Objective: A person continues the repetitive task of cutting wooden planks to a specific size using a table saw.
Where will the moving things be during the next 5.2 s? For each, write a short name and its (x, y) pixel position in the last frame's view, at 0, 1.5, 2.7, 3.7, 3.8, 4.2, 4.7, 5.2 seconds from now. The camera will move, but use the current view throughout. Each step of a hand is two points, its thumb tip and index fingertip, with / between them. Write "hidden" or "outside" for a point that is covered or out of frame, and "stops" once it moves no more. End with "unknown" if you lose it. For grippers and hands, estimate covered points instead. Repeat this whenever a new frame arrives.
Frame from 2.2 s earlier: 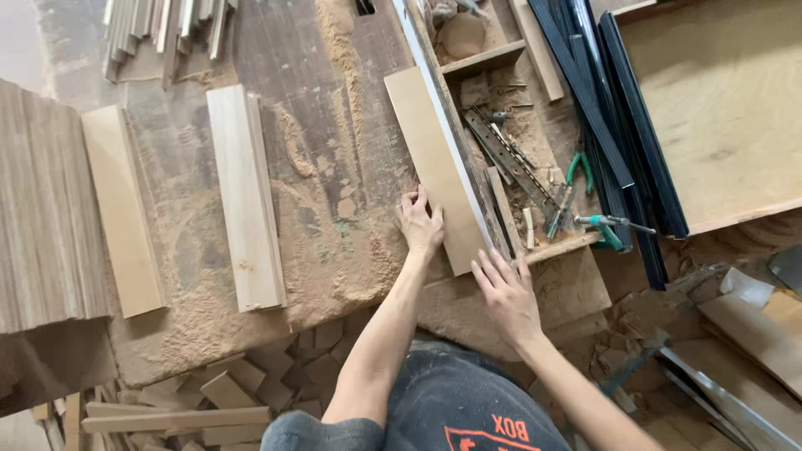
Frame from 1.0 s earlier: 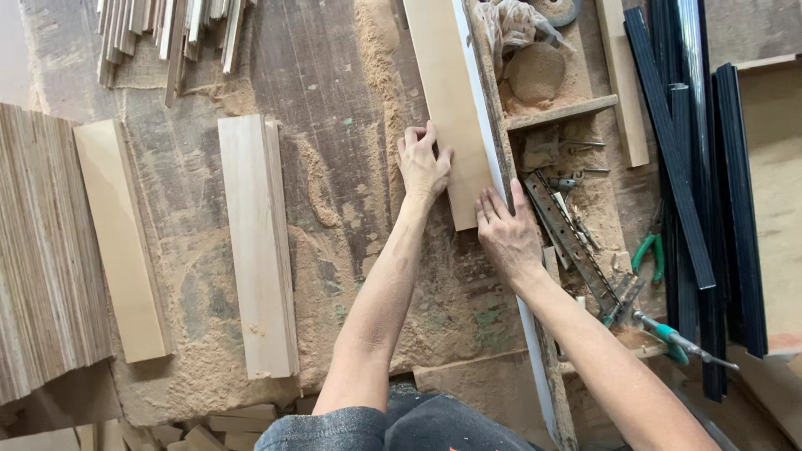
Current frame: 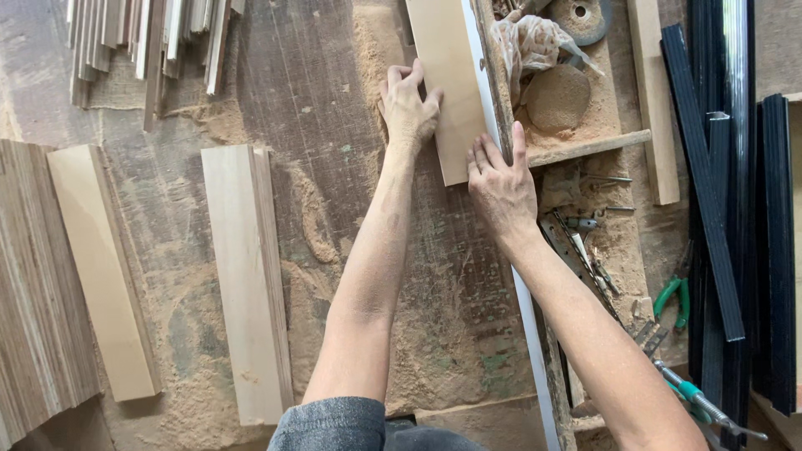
light plywood plank: (445, 56) (441, 29) (439, 1) (355, 95) (345, 105) (303, 153) (248, 230) (244, 283)
left hand: (440, 96)/(423, 65) (434, 109)/(422, 66) (338, 179)/(332, 157) (325, 176)/(319, 158) (318, 182)/(312, 164) (343, 250)/(296, 231) (291, 335)/(240, 318) (155, 369)/(101, 377)
right hand: (477, 182)/(472, 156) (463, 86)/(454, 66) (450, 38)/(450, 3) unknown

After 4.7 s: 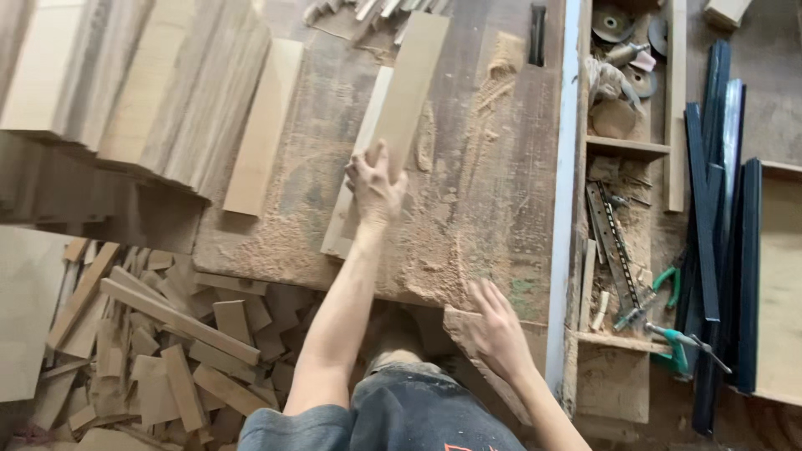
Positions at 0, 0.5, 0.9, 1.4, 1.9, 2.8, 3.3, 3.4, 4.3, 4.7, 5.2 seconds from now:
light plywood plank: (405, 106) (369, 153) stops
light plywood plank: (264, 125) (264, 125) (271, 129) (454, 147) (527, 210) (532, 197) (537, 146) (537, 143) (540, 111) (542, 98) (547, 82)
left hand: (404, 179)/(383, 148) (293, 174)/(255, 164) (276, 191)/(240, 178) (480, 268)/(431, 224) (540, 300)/(504, 256) (525, 220)/(521, 197) (531, 166)/(524, 144) (532, 159)/(525, 138) (535, 115)/(529, 97) (537, 96)/(531, 79) (530, 172)/(525, 142)
right hand: (463, 325)/(469, 287) (483, 309)/(493, 277) (468, 299)/(473, 267) (507, 363)/(519, 332) (546, 403)/(557, 377) (545, 293)/(541, 275) (552, 231)/(548, 217) (550, 225)/(547, 210) (551, 182)/(553, 164) (553, 159)/(555, 144) (553, 155)/(551, 143)

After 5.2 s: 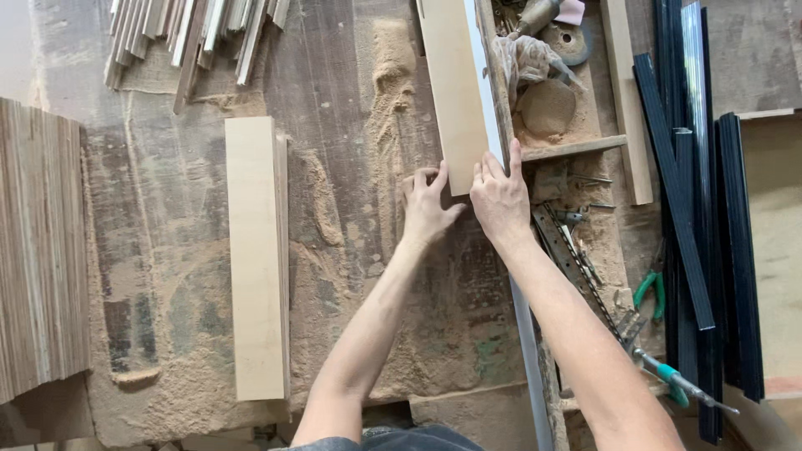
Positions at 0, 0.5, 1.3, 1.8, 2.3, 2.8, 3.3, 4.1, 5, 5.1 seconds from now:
light plywood plank: (454, 73) (454, 69) (449, 52) (447, 36) (441, 30) (446, 30) (445, 21) (442, 17) hidden hidden
left hand: (462, 208)/(446, 171) (449, 193)/(444, 155) (445, 145)/(437, 108) (442, 116)/(432, 78) (442, 111)/(423, 68) (376, 179)/(374, 157) (369, 173)/(372, 159) (366, 174)/(369, 159) (370, 166)/(370, 155) (366, 172)/(369, 162)
right hand: (482, 186)/(477, 170) (482, 168)/(475, 153) (473, 115)/(468, 107) (469, 87)/(464, 79) (464, 84)/(456, 72) (461, 83)/(459, 57) (458, 62)/(457, 33) (451, 42)/(461, 18) unknown

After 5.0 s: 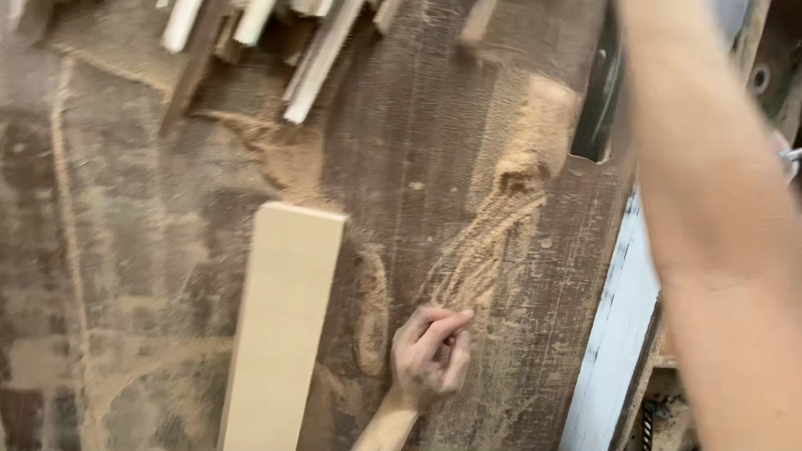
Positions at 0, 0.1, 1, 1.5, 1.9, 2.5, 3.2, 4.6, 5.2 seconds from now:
light plywood plank: hidden hidden outside (275, 448) outside hidden hidden hidden hidden
short stack of plywood planks: (279, 348) (279, 348) (279, 348) (279, 348) (310, 394) hidden hidden hidden hidden
left hand: (464, 334)/(470, 319) (457, 343)/(464, 329) outside outside/(201, 444) outside unknown

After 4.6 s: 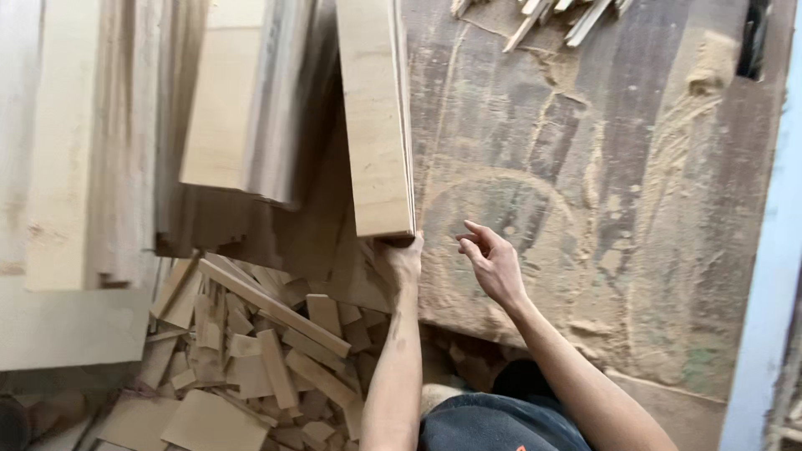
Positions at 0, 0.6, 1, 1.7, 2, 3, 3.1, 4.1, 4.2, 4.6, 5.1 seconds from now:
tall stack of plywood planks: (378, 113) (479, 213) (516, 211) (516, 204) stops
tall uneven stack of plywood planks: (244, 100) (244, 100) (244, 100) (275, 120) (302, 124) (351, 131) (357, 145) (412, 166) (416, 149) (419, 87) (356, 127)
light plywood plank: (373, 106) (486, 209) (527, 207) (529, 212) (529, 212) (529, 212) (529, 212) (529, 212) (529, 212) (519, 204) (745, 306)
left hand: (421, 241)/(379, 239) (508, 321)/(488, 325) (507, 347)/(446, 317) (310, 204)/(292, 201) (338, 211)/(302, 211) (410, 250)/(382, 258) (420, 268)/(387, 273) (405, 303)/(383, 292) (409, 289)/(378, 274) (432, 255)/(377, 229) (569, 418)/(557, 392)
right hand: (464, 248)/(464, 228) (554, 313)/(550, 295) (530, 391)/(519, 379) (494, 387)/(498, 381) (527, 379)/(529, 369) (549, 372)/(558, 378) (558, 375)/(553, 372) (564, 313)/(567, 287) (557, 305)/(585, 272) (487, 311)/(559, 258) (695, 391)/(749, 363)

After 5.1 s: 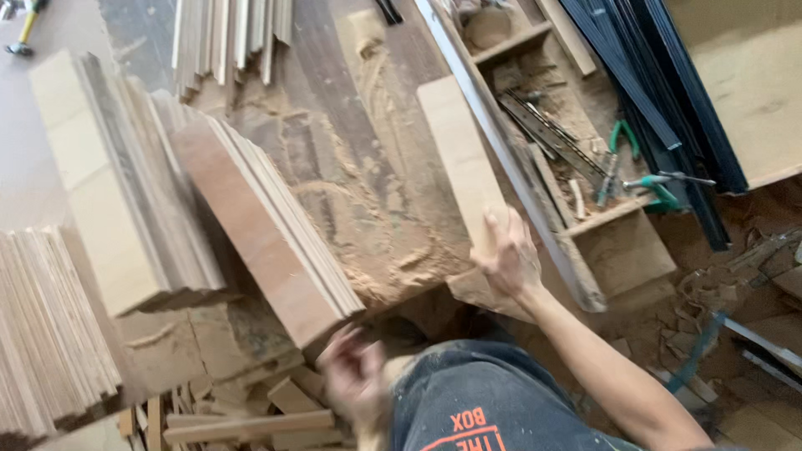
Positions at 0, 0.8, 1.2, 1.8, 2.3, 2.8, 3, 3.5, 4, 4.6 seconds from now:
light plywood plank: (469, 175) (477, 160) (463, 132) (444, 85) (433, 66) (425, 47) (422, 38) (414, 21) (411, 12) (413, 18)
left hand: (374, 347)/(351, 334) (484, 208)/(473, 187) (471, 180)/(461, 162) (455, 131)/(441, 115) (442, 107)/(430, 96) (431, 79)/(418, 71) (427, 68)/(414, 61) (411, 35)/(408, 42) (438, 103)/(419, 71) (428, 80)/(409, 52)
right hand: (474, 259)/(485, 214) (559, 307)/(553, 290) (523, 221)/(512, 206) (495, 166)/(485, 152) (479, 137)/(471, 123) (465, 116)/(458, 98) (461, 109)/(453, 89) (445, 75)/(440, 61) (446, 72)/(438, 62) (439, 53)/(431, 41)

